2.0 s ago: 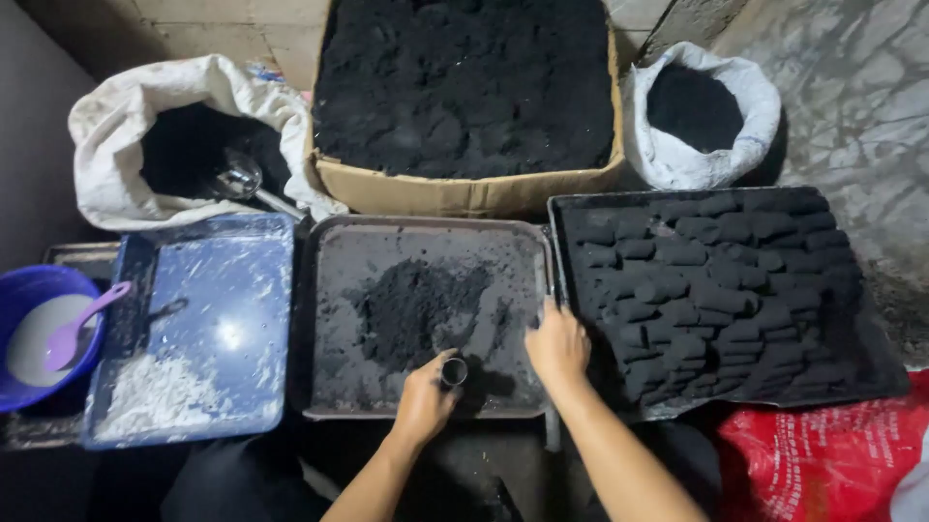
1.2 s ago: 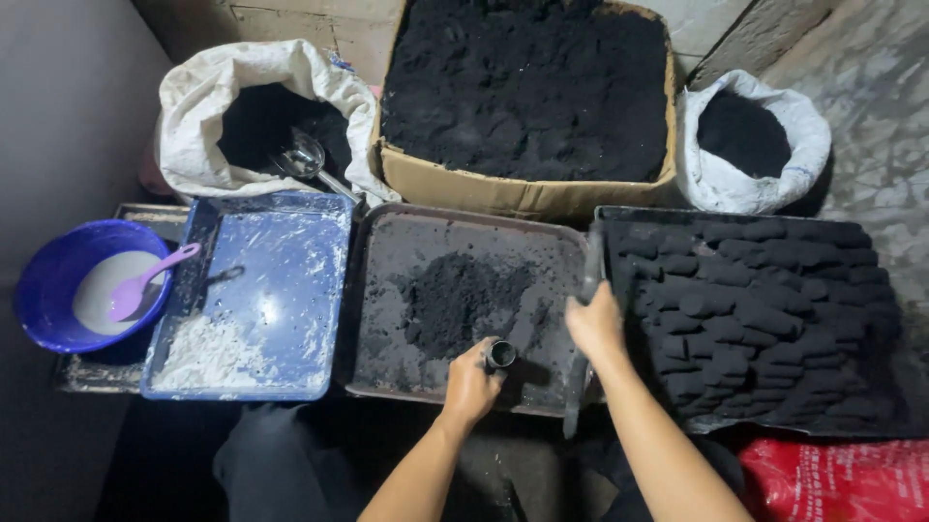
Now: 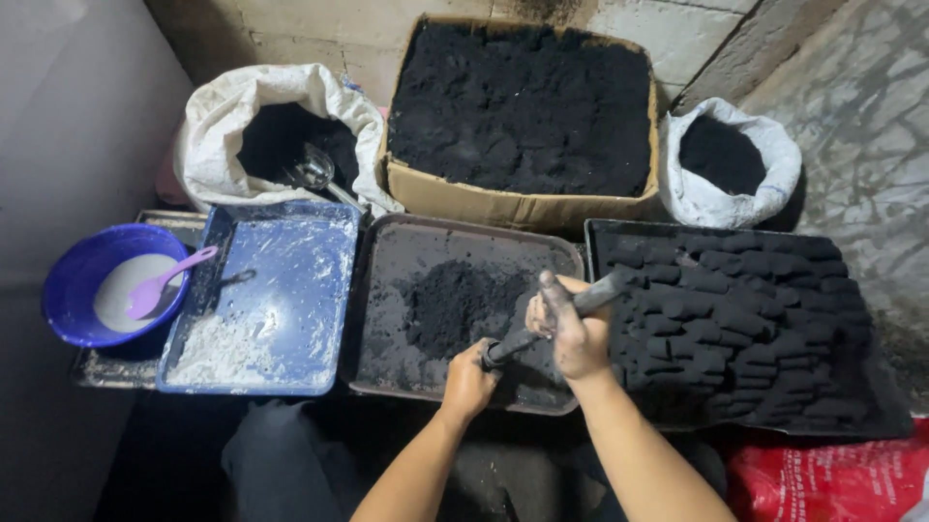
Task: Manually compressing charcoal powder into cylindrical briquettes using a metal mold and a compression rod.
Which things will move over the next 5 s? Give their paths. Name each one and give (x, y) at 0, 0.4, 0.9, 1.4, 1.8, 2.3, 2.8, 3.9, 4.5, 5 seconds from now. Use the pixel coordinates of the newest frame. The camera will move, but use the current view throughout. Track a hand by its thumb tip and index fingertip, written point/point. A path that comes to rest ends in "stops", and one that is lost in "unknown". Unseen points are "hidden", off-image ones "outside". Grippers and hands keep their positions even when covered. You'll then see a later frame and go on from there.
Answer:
long metal compression rod: (557, 316) (546, 312) (554, 322) (578, 332) (565, 334) (559, 299) (561, 301) (552, 320) (558, 298) (555, 292)
left hand: (501, 366)/(500, 347) (527, 357)/(517, 339) (515, 357)/(513, 348) (519, 358)/(514, 343) (515, 357)/(514, 345) (515, 358)/(511, 349) (513, 349)/(510, 350) (509, 351)/(506, 354) (517, 352)/(511, 350) (516, 362)/(512, 354)
right hand: (537, 271)/(538, 327) (519, 272)/(526, 327) (533, 302)/(529, 301) (571, 299)/(566, 334) (540, 301)/(545, 351) (542, 281)/(544, 296) (537, 284)/(550, 319) (525, 300)/(539, 337) (519, 281)/(523, 312) (531, 280)/(545, 323)

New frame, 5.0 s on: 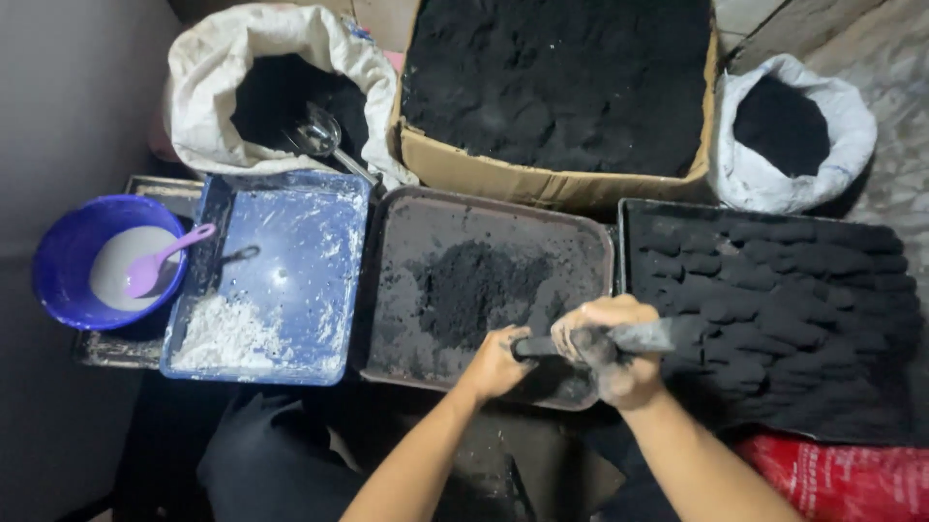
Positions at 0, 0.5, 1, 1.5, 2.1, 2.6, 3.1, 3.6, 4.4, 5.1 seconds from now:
long metal compression rod: (604, 341) (579, 318) (620, 329) (634, 379) (608, 358) (606, 342) (582, 334) (617, 376) (598, 340) (578, 347)
right hand: (575, 327)/(585, 367) (541, 300)/(576, 350) (590, 302)/(589, 343) (626, 344)/(613, 386) (592, 313)/(583, 374) (564, 312)/(570, 365) (553, 310)/(545, 345) (607, 342)/(593, 382) (563, 320)/(576, 366) (545, 323)/(537, 347)

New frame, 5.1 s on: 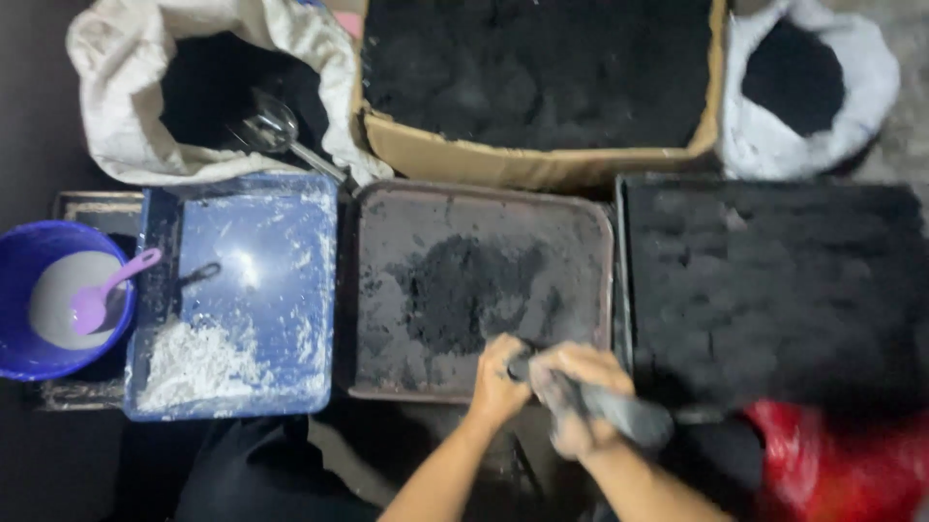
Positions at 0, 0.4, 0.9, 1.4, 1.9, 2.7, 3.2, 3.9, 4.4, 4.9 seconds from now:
long metal compression rod: (584, 396) (637, 435) (609, 377) (595, 378) (590, 385) (579, 379) (582, 389) (610, 474) (615, 483) (616, 369)
left hand: (541, 367)/(527, 364) (537, 370)/(531, 362) (540, 369)/(528, 368) (528, 367)/(531, 362) (523, 370)/(526, 363) (538, 376)/(532, 366) (523, 370)/(520, 368) (520, 371)/(527, 363) (520, 374)/(516, 376) (523, 367)/(523, 366)
right hand: (544, 373)/(536, 392) (615, 406)/(617, 454) (605, 339)/(618, 389) (560, 361)/(582, 403) (557, 358)/(561, 347) (529, 355)/(576, 409) (536, 386)/(581, 398) (595, 453)/(588, 493) (600, 472)/(586, 489) (589, 354)/(613, 390)

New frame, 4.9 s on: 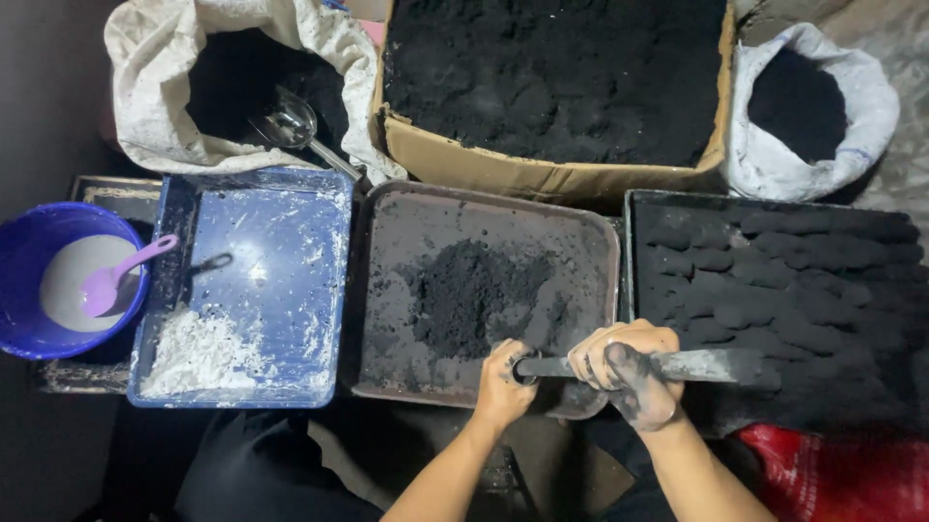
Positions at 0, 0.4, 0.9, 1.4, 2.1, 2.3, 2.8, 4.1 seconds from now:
long metal compression rod: (633, 367) (615, 350) (636, 389) (657, 400) (588, 352) (580, 377) (629, 394) (601, 405)
right hand: (608, 350)/(628, 389) (580, 342)/(604, 374) (620, 356)/(611, 406) (648, 373)/(651, 418) (542, 345)/(580, 375) (548, 353)/(568, 392) (621, 374)/(618, 413) (568, 372)/(573, 412)

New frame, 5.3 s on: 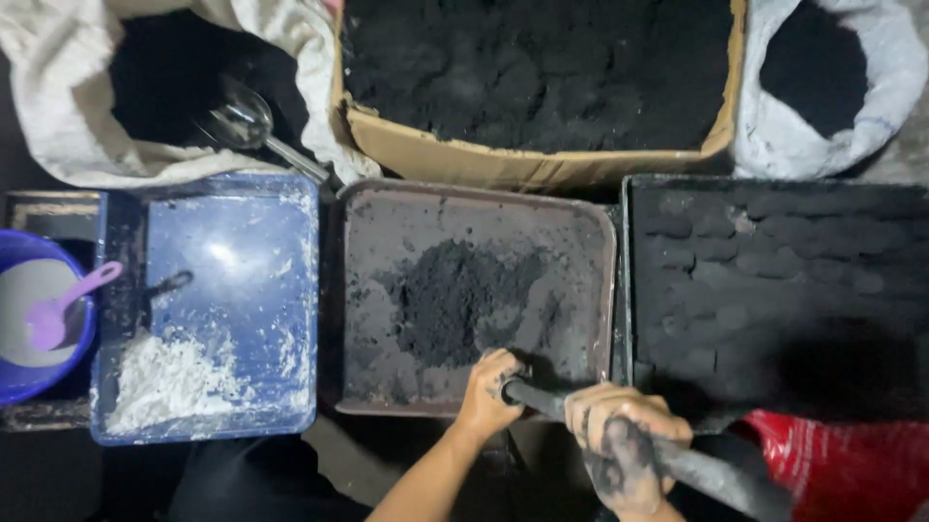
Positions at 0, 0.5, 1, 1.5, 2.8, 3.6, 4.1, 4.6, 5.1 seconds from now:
long metal compression rod: (633, 442) (642, 450) outside outside outside (622, 463) (602, 445) outside outside
right hand: (639, 453)/(623, 447) (619, 419)/(622, 442) outside outside outside (729, 487)/(704, 516) (757, 496)/(675, 510) outside outside

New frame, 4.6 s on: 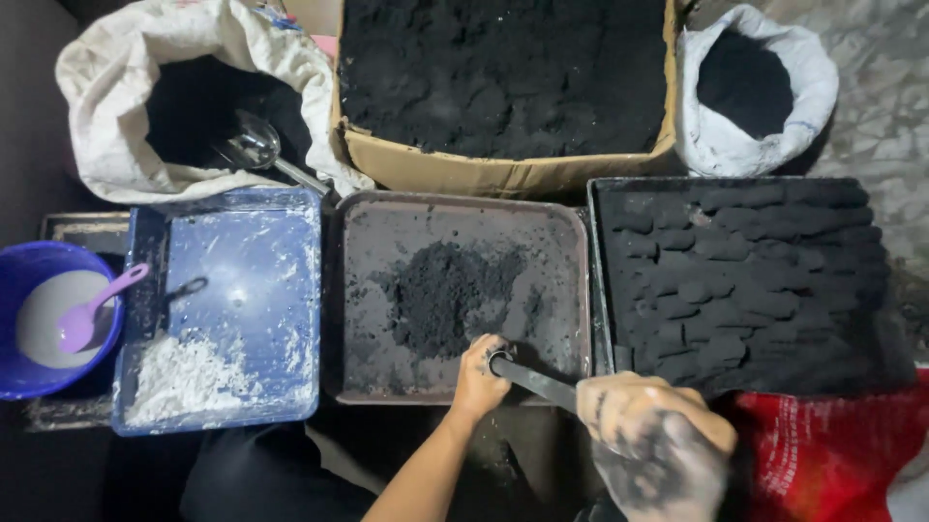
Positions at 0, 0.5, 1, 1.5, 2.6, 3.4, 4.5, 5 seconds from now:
long metal compression rod: (584, 402) (557, 367) (536, 325) (583, 369) (548, 384) (553, 438) (570, 375) (601, 408)
right hand: (672, 417)/(645, 461) (615, 366)/(608, 401) (607, 325)/(586, 371) (665, 349)/(652, 404) (607, 413)/(596, 445) (613, 480)/(580, 497) (643, 396)/(613, 434) (683, 432)/(655, 458)

